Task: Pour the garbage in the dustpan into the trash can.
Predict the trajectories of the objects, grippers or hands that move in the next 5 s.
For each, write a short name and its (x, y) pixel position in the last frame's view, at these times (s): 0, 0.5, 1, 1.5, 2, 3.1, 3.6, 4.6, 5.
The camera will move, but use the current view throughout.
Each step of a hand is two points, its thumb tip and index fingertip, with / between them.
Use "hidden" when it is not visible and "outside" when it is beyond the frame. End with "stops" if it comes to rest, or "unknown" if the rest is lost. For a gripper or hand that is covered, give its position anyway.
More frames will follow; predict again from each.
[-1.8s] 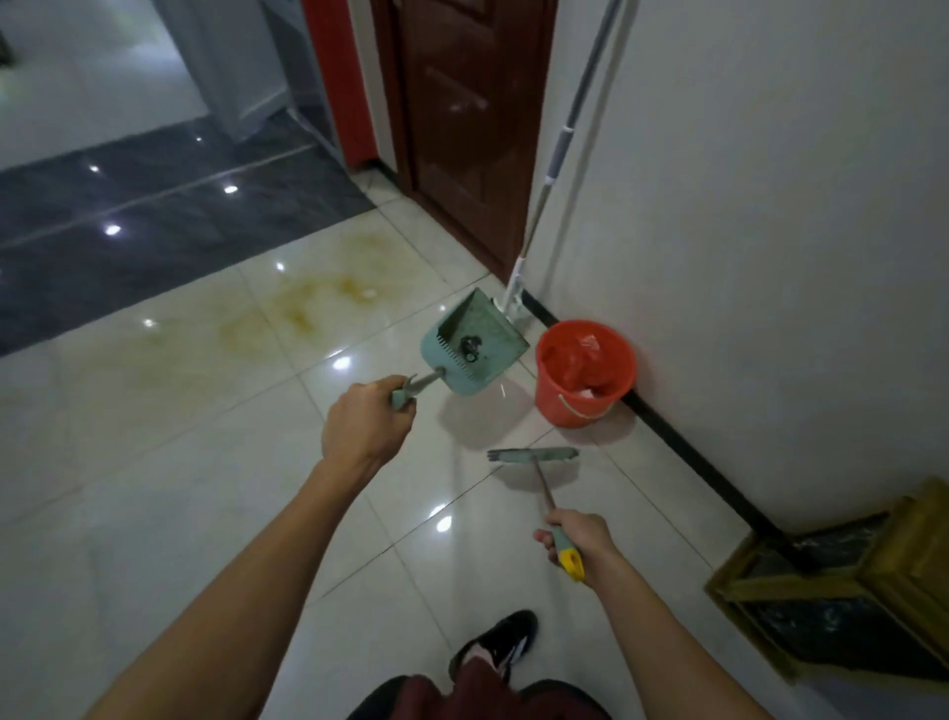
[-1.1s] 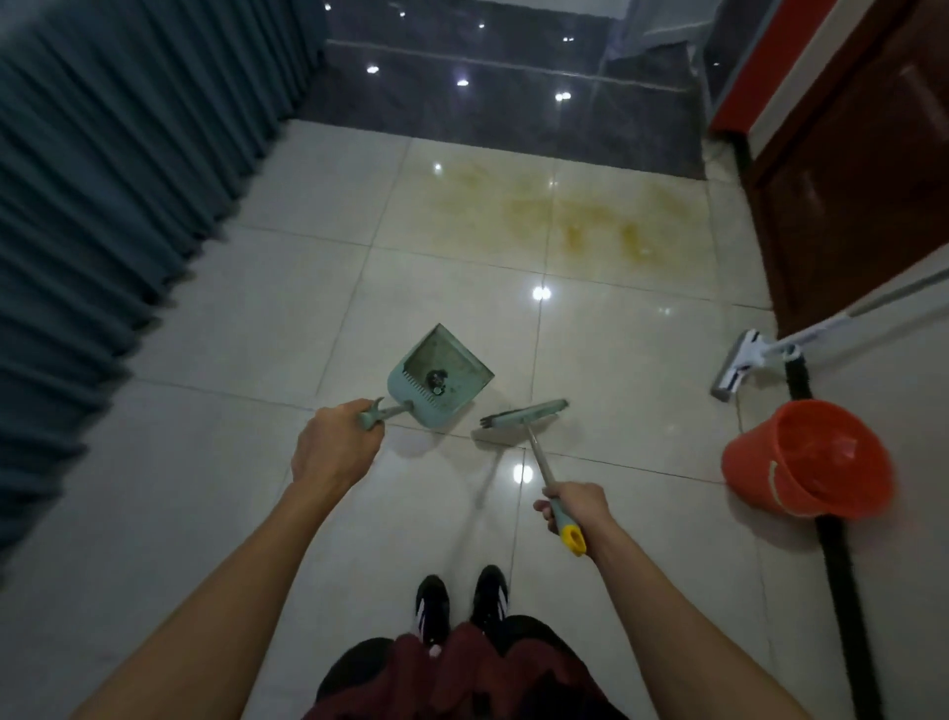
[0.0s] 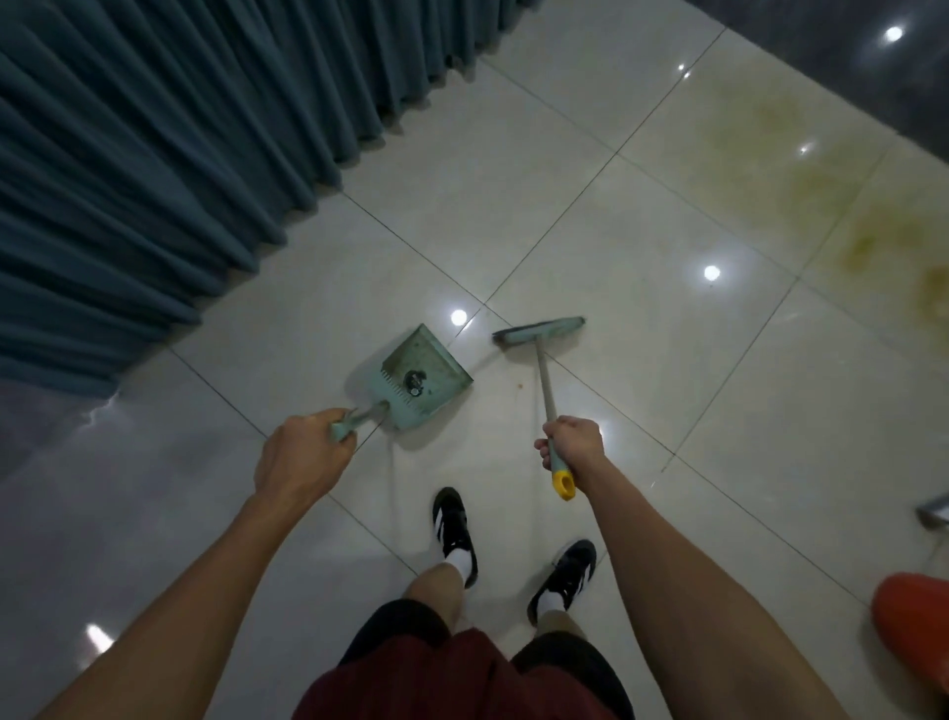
green long-handled dustpan: (412, 386) (447, 434) (456, 475) (439, 433) (435, 429) (383, 433) (346, 431) (503, 428) (798, 527)
green broom with yellow-tipped handle: (549, 395) (554, 469) (585, 526) (587, 492) (516, 503) (476, 496) (463, 476) (607, 522) (806, 662)
left hand: (349, 429)/(354, 423) (378, 456)/(374, 466) (402, 490)/(404, 483) (393, 426)/(394, 431) (401, 415)/(398, 417) (347, 413)/(347, 412) (305, 418)/(303, 416) (470, 404)/(461, 407) (768, 489)/(755, 484)
right hand: (550, 436)/(549, 433) (559, 533)/(552, 532) (605, 603)/(599, 584) (594, 574)/(600, 544) (533, 582)/(540, 554) (499, 588)/(507, 554) (475, 552)/(482, 529) (601, 615)/(598, 587) outside

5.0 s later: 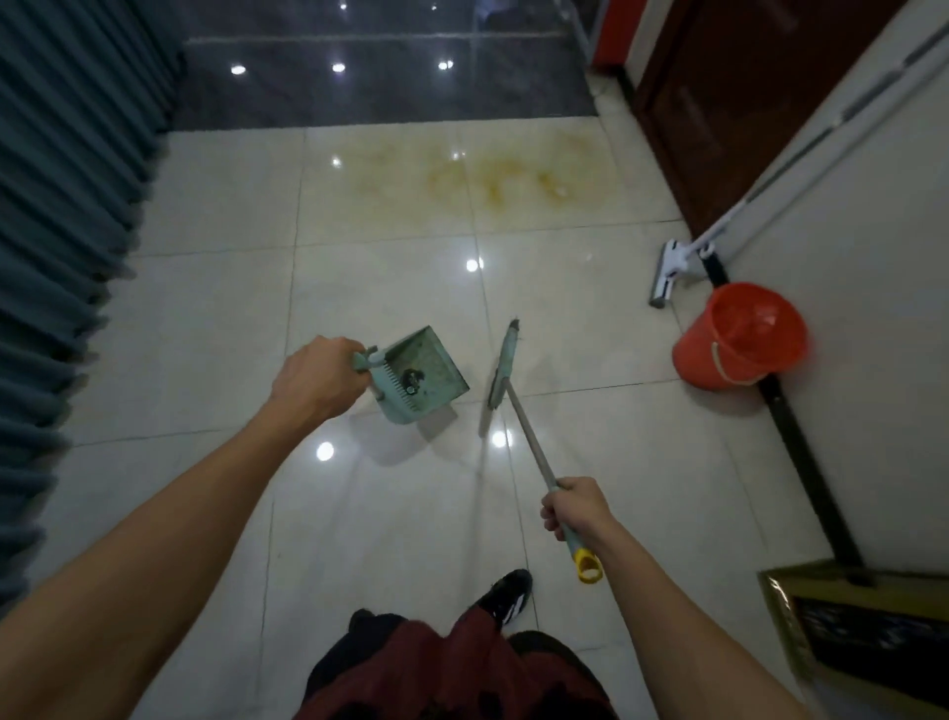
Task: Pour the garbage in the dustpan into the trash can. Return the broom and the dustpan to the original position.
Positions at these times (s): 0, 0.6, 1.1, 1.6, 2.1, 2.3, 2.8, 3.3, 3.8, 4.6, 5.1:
green long-handled dustpan: (408, 379) (692, 285) (835, 204) (906, 209) (932, 218) outside (925, 234) (875, 184) (697, 218) (595, 279) (584, 266)
green broom with yellow-tipped handle: (534, 444) (723, 438) (782, 409) (836, 391) (874, 386) (877, 385) (853, 389) (821, 390) (746, 354) (653, 309) (614, 301)
left hand: (368, 374)/(366, 378) (652, 265)/(651, 264) (782, 188)/(785, 187) (869, 208)/(868, 211) (879, 233)/(880, 240) (885, 243)/(884, 250) (865, 261)/(861, 265) (818, 186)/(822, 188) (661, 219)/(663, 222) (580, 306)/(582, 308) (583, 330)/(590, 319)
right hand: (554, 512)/(545, 506) (716, 475)/(711, 476) (784, 431)/(776, 435) (832, 412)/(829, 416) (868, 404)/(869, 407) (869, 404)/(871, 406) (842, 408)/(844, 412) (805, 415)/(805, 420) (737, 379)/(736, 385) (662, 331)/(661, 336) (627, 329)/(620, 336)

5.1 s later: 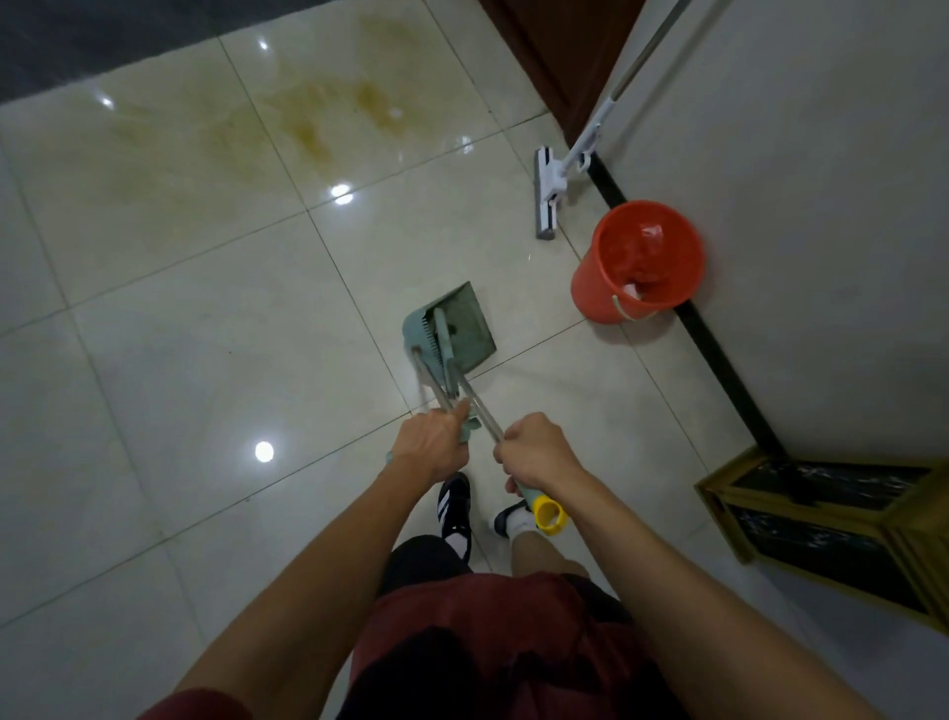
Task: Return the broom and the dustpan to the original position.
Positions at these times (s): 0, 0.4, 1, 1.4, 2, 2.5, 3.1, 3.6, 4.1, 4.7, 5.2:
green long-handled dustpan: (433, 336) (434, 335) (434, 338) (435, 334) (442, 332) (439, 331) (552, 407) (663, 395) (704, 383) (704, 366) (705, 361)
green broom with yellow-tipped handle: (482, 411) (487, 410) (476, 422) (481, 424) (471, 420) (464, 410) (561, 409) (718, 379) (781, 347) (785, 334) (785, 325)
left hand: (458, 436)/(463, 405) (463, 447)/(483, 390) (472, 474)/(489, 421) (491, 473)/(503, 419) (489, 477)/(495, 432) (481, 460)/(494, 433) (613, 435)/(603, 430) (836, 411)/(825, 402) (899, 355)/(899, 348) (900, 325)/(896, 317) (923, 309)/(897, 298)
right hand: (508, 457)/(503, 461) (515, 448)/(508, 451) (498, 477)/(496, 468) (511, 450)/(504, 451) (499, 457)/(494, 455) (534, 455)/(530, 447) (676, 472)/(667, 464) (864, 467)/(846, 451) (931, 417)/(917, 409) (948, 370)/(929, 369) (931, 394)/(914, 387)

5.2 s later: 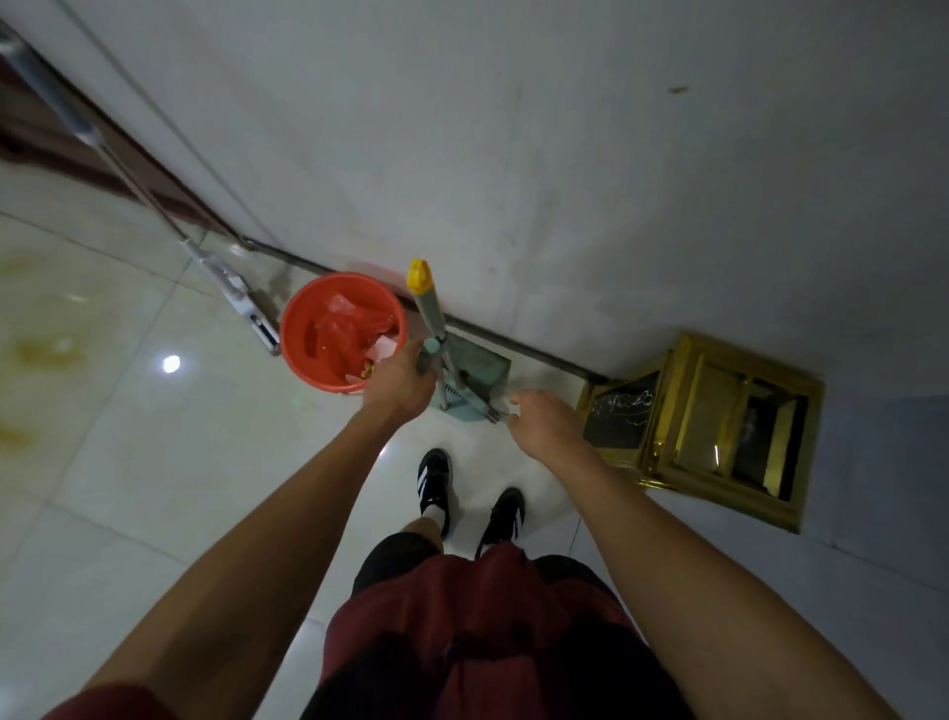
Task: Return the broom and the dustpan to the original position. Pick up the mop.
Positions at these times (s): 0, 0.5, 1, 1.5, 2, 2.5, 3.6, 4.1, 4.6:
green long-handled dustpan: (469, 374) (452, 387) stops
green broom with yellow-tipped handle: (445, 356) (433, 372) stops
white sponge mop with metal pole: (104, 148) (104, 148) (104, 148) (104, 148) (104, 148) (30, 74) hidden outside outside
left hand: (438, 361)/(430, 347) (292, 459)/(283, 438) (52, 520)/(52, 498) outside outside (25, 128)/(54, 130) (4, 281)/(30, 270) outside (44, 475)/(50, 473)
right hand: (517, 413)/(513, 401) (397, 492)/(391, 476) (175, 483)/(183, 468) (95, 356)/(108, 348) (53, 186)/(84, 186) (18, 85)/(58, 99) unknown

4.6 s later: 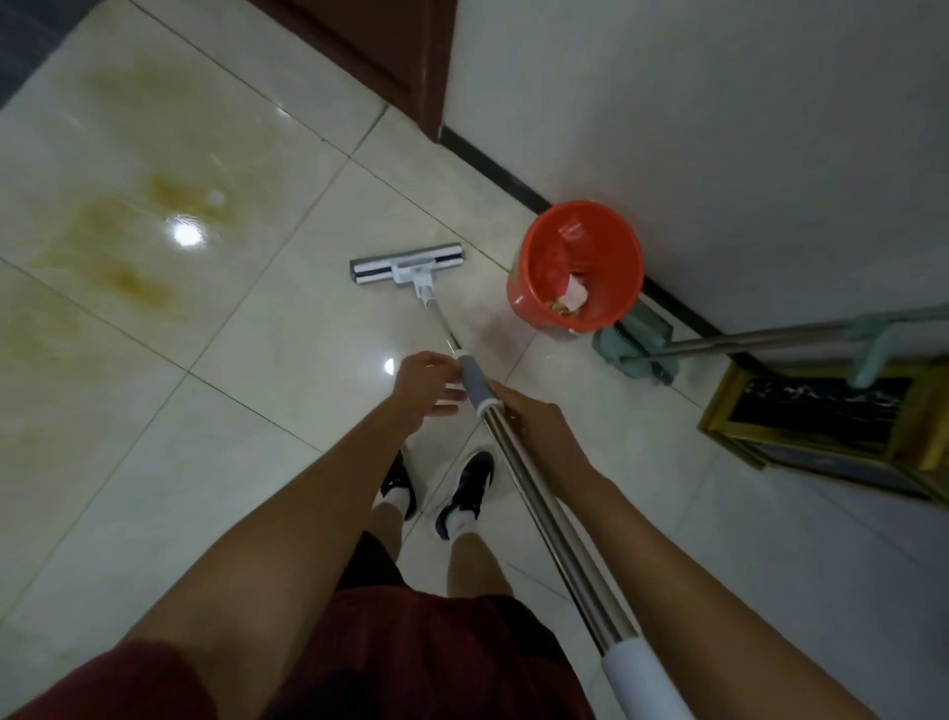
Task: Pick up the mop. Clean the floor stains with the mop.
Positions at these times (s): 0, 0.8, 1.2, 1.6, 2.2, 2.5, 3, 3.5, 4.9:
white sponge mop with metal pole: (476, 383) (496, 451) (486, 439) (400, 439) (202, 486) (138, 488) (29, 498) outside outside
left hand: (457, 371)/(458, 369) (498, 412)/(495, 420) (482, 403)/(481, 408) (392, 400)/(390, 407) (187, 450)/(201, 458) (115, 461)/(134, 467) (9, 481)/(38, 484) outside outside
right hand: (495, 402)/(487, 400) (499, 488)/(505, 459) (498, 471)/(498, 451) (412, 482)/(413, 460) (207, 516)/(210, 502) (147, 506)/(152, 491) (6, 516)/(17, 500) outside outside

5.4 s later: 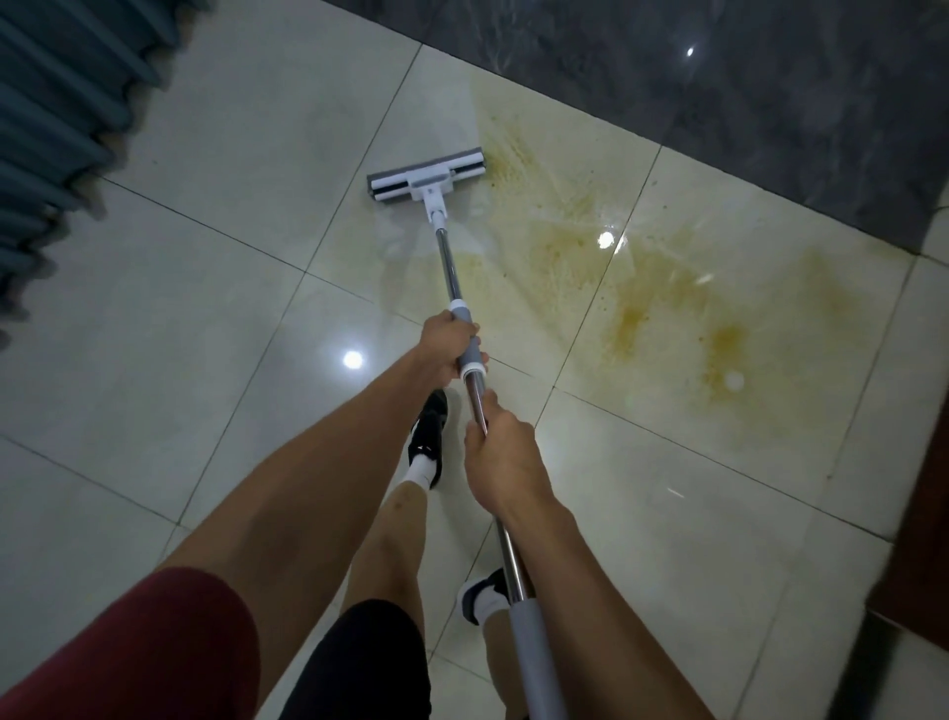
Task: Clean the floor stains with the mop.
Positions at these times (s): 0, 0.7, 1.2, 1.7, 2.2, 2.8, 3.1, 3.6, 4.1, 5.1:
white sponge mop with metal pole: (469, 352) (383, 132) (374, 171) (433, 404) (417, 413) (304, 276) (320, 339) (446, 531) (593, 651) (418, 297)
left hand: (475, 332)/(473, 329) (396, 125)/(393, 136) (387, 160)/(384, 173) (433, 375)/(436, 384) (420, 383)/(421, 387) (316, 256)/(315, 265) (330, 312)/(330, 322) (447, 491)/(440, 495) (588, 595)/(571, 591) (436, 280)/(431, 281)
right hand: (473, 416)/(481, 386) (377, 157)/(386, 161) (376, 210)/(381, 204) (452, 482)/(448, 455) (434, 483)/(437, 466) (312, 322)/(316, 314) (332, 395)/(336, 377) (476, 619)/(471, 584) outside (409, 341)/(417, 333)

